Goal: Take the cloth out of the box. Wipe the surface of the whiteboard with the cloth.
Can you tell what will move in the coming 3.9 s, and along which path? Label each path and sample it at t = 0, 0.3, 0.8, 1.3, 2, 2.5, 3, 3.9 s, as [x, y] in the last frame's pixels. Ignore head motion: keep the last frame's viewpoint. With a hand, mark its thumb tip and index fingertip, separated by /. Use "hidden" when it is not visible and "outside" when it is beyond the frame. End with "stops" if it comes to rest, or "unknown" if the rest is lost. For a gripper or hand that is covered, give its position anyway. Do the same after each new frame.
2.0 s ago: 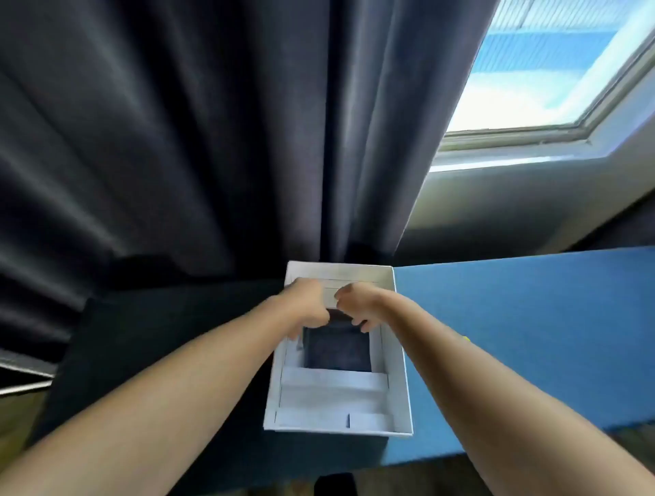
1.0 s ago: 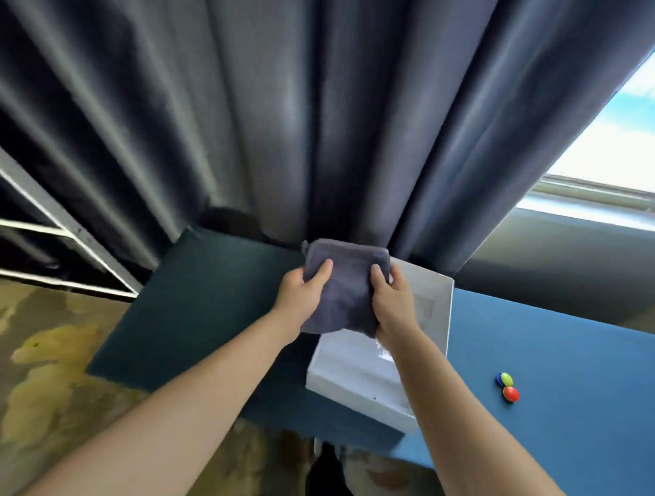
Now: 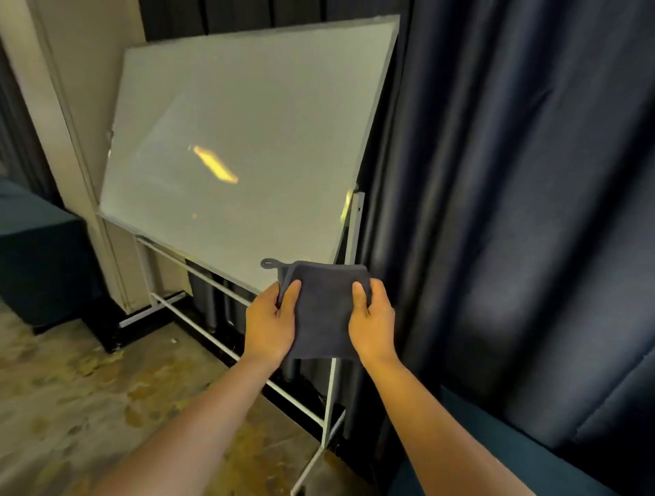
dark grey folded cloth: [323, 309] [292, 241] [298, 137] [337, 111] [353, 77] [300, 73] [344, 40] [332, 143]
left hand: [296, 280]/[295, 307] [275, 217]/[269, 240] [303, 119]/[301, 137] [369, 90]/[359, 101] [359, 17]/[356, 11] [350, 15]/[354, 19] [348, 15]/[355, 18] [387, 148]/[395, 145]
right hand: [358, 282]/[352, 288] [329, 230]/[325, 234] [336, 132]/[336, 136] [355, 109]/[375, 86] [360, 77]/[376, 56] [311, 85]/[308, 68] [348, 34]/[356, 11] [323, 159]/[333, 143]

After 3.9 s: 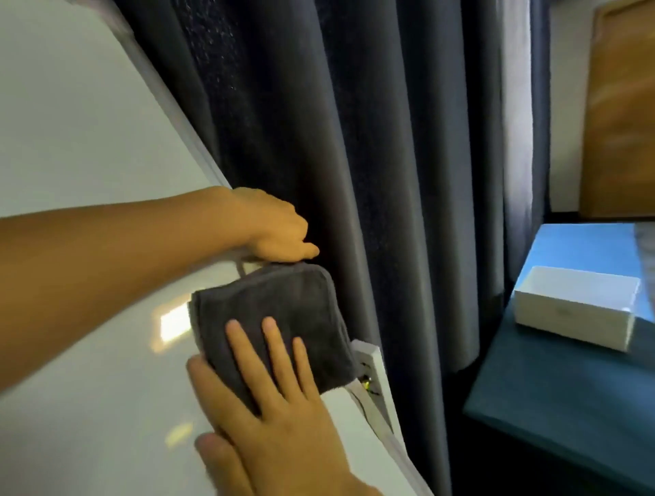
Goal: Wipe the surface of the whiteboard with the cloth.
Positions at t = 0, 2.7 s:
dark grey folded cloth: [274, 329] outside
left hand: [316, 252]/[282, 247] [478, 483]/[458, 445]
right hand: [200, 420]/[197, 346] outside

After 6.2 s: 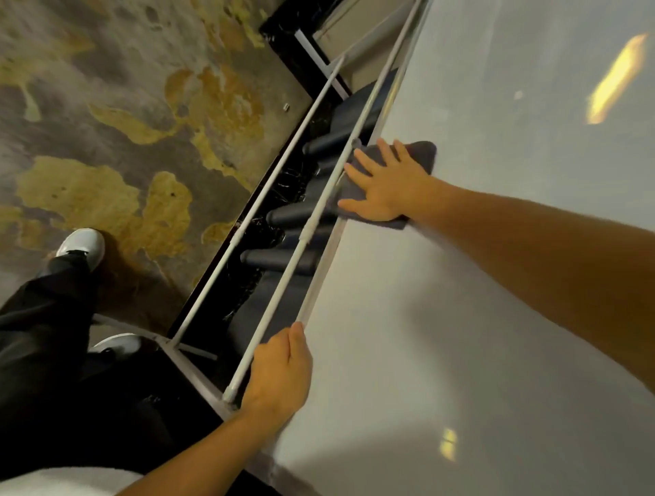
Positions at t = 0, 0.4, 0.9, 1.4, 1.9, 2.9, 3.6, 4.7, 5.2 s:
dark grey folded cloth: [387, 184] [378, 190] [333, 265] [370, 227] [423, 122] outside outside outside outside
left hand: [300, 324]/[306, 348] [299, 326]/[303, 366] [298, 328]/[303, 363] [335, 260]/[335, 290] [368, 186]/[381, 202] [412, 9]/[427, 52] outside outside outside
right hand: [338, 215]/[346, 171] [336, 232]/[330, 198] [297, 315]/[283, 283] [350, 249]/[332, 238] [405, 130]/[391, 122] outside outside outside outside

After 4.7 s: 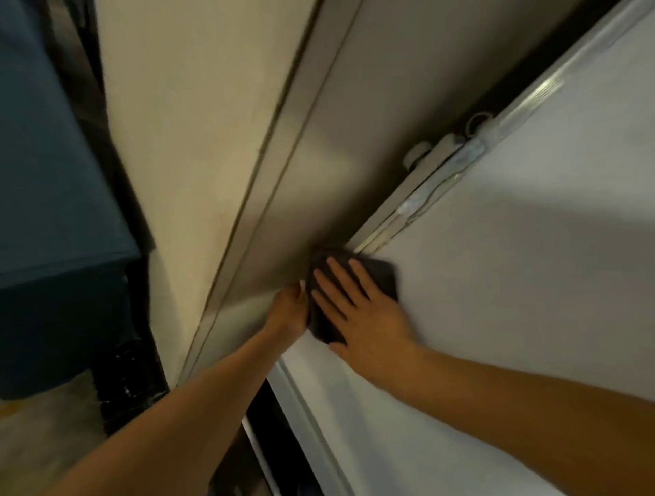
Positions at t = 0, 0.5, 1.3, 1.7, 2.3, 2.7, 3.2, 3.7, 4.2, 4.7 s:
dark grey folded cloth: [348, 294] [434, 232] [603, 104] [577, 103] outside outside hidden hidden hidden hidden
left hand: [300, 291]/[309, 294] [353, 257]/[349, 257] [358, 261]/[356, 271] [418, 203]/[435, 177] [632, 1]/[589, 96] outside/[574, 72] unknown
right hand: [324, 332]/[304, 282] [386, 276]/[386, 227] [508, 108]/[544, 55] [487, 145]/[507, 61] outside outside unknown

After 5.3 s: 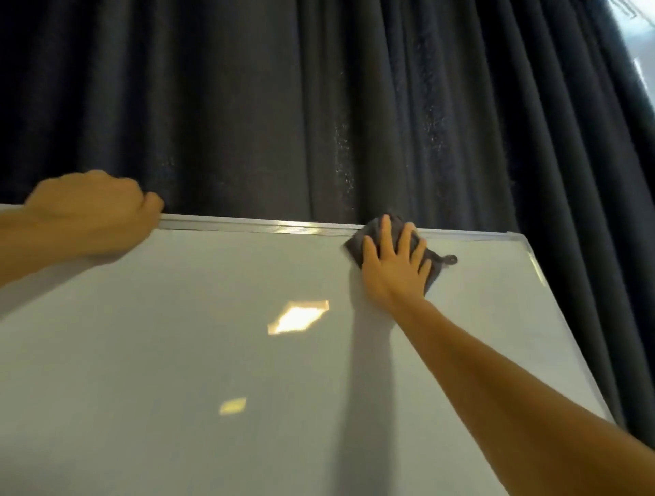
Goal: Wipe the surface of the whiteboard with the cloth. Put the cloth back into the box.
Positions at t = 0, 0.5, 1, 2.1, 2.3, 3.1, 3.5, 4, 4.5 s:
dark grey folded cloth: [394, 256] [386, 281] [477, 250] [540, 314] [585, 401] outside hidden outside outside
left hand: [157, 197]/[125, 220] [332, 211]/[317, 219] [414, 228]/[403, 232] [426, 231]/[401, 234] [516, 309]/[505, 293] outside outside outside outside
right hand: [366, 236]/[387, 208] [359, 290]/[356, 250] [465, 249]/[462, 220] [536, 318]/[533, 295] [590, 409]/[580, 381] outside unknown

